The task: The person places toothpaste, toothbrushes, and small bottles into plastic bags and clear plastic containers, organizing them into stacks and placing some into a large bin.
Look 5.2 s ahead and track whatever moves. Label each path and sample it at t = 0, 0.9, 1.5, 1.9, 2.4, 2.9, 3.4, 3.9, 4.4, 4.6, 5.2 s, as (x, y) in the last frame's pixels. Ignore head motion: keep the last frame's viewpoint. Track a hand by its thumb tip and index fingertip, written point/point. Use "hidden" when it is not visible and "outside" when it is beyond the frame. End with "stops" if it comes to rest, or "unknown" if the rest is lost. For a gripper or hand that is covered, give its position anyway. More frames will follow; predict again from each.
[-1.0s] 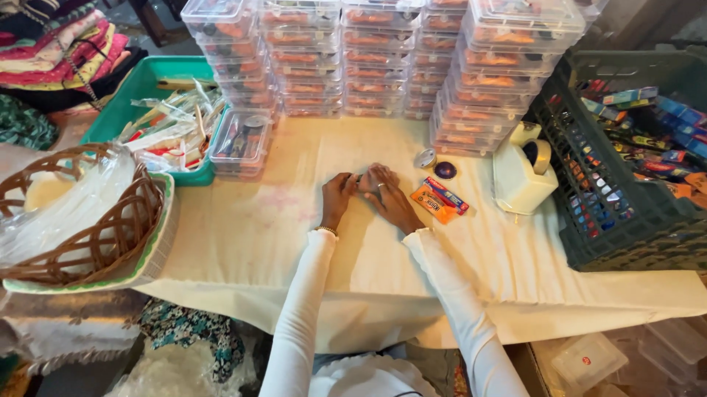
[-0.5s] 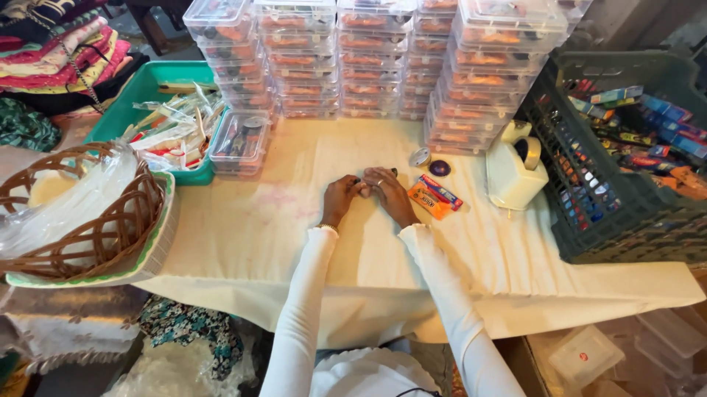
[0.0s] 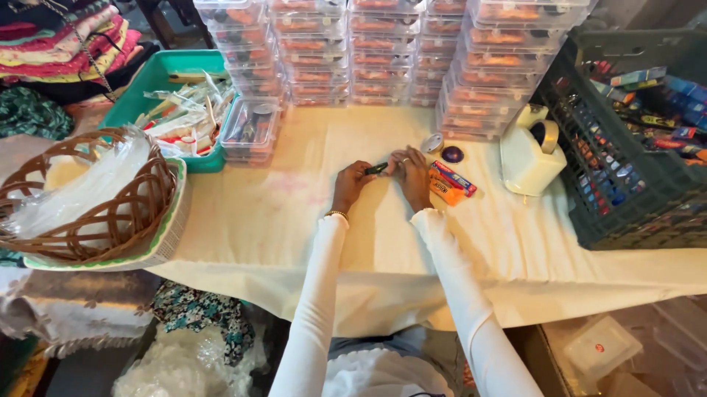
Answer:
small dark green bottle: (377, 169) (368, 171) (374, 166) (369, 166) (366, 168) (372, 162) (371, 165) (363, 164) stops
left hand: (374, 177)/(369, 169) (368, 178)/(362, 159) (367, 173)/(361, 160) (367, 169)/(358, 155) (365, 165)/(360, 167) (365, 167)/(361, 159) (366, 171)/(360, 161) (365, 161)/(356, 171) (362, 160)/(356, 173) stops
right hand: (398, 167)/(393, 156) (380, 173)/(383, 158) (392, 165)/(388, 154) (380, 168)/(375, 157) (370, 173)/(366, 159) (388, 161)/(389, 148) (382, 164)/(380, 152) (369, 173)/(365, 158) (382, 162)/(380, 152) (371, 168)/(366, 157) (368, 168)/(365, 160)

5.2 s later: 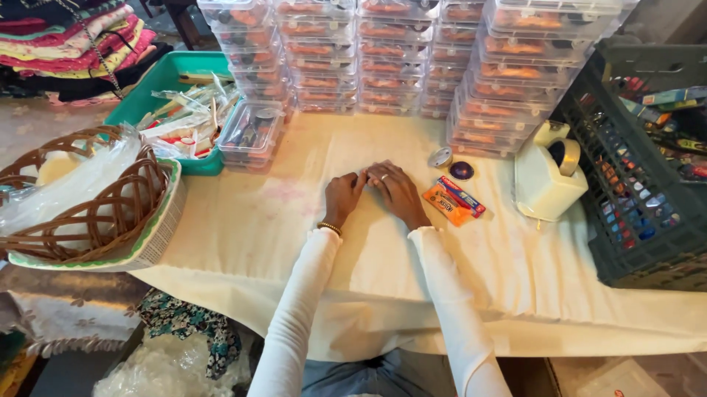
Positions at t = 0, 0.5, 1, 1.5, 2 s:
left hand: (366, 172)/(359, 185) (364, 173)/(359, 168) (365, 183)/(363, 172) (370, 184)/(364, 175) (372, 168)/(370, 171)
right hand: (374, 180)/(370, 171) (388, 175)/(385, 163) (381, 177)/(382, 164) (371, 186)/(373, 169) (385, 175)/(384, 165)

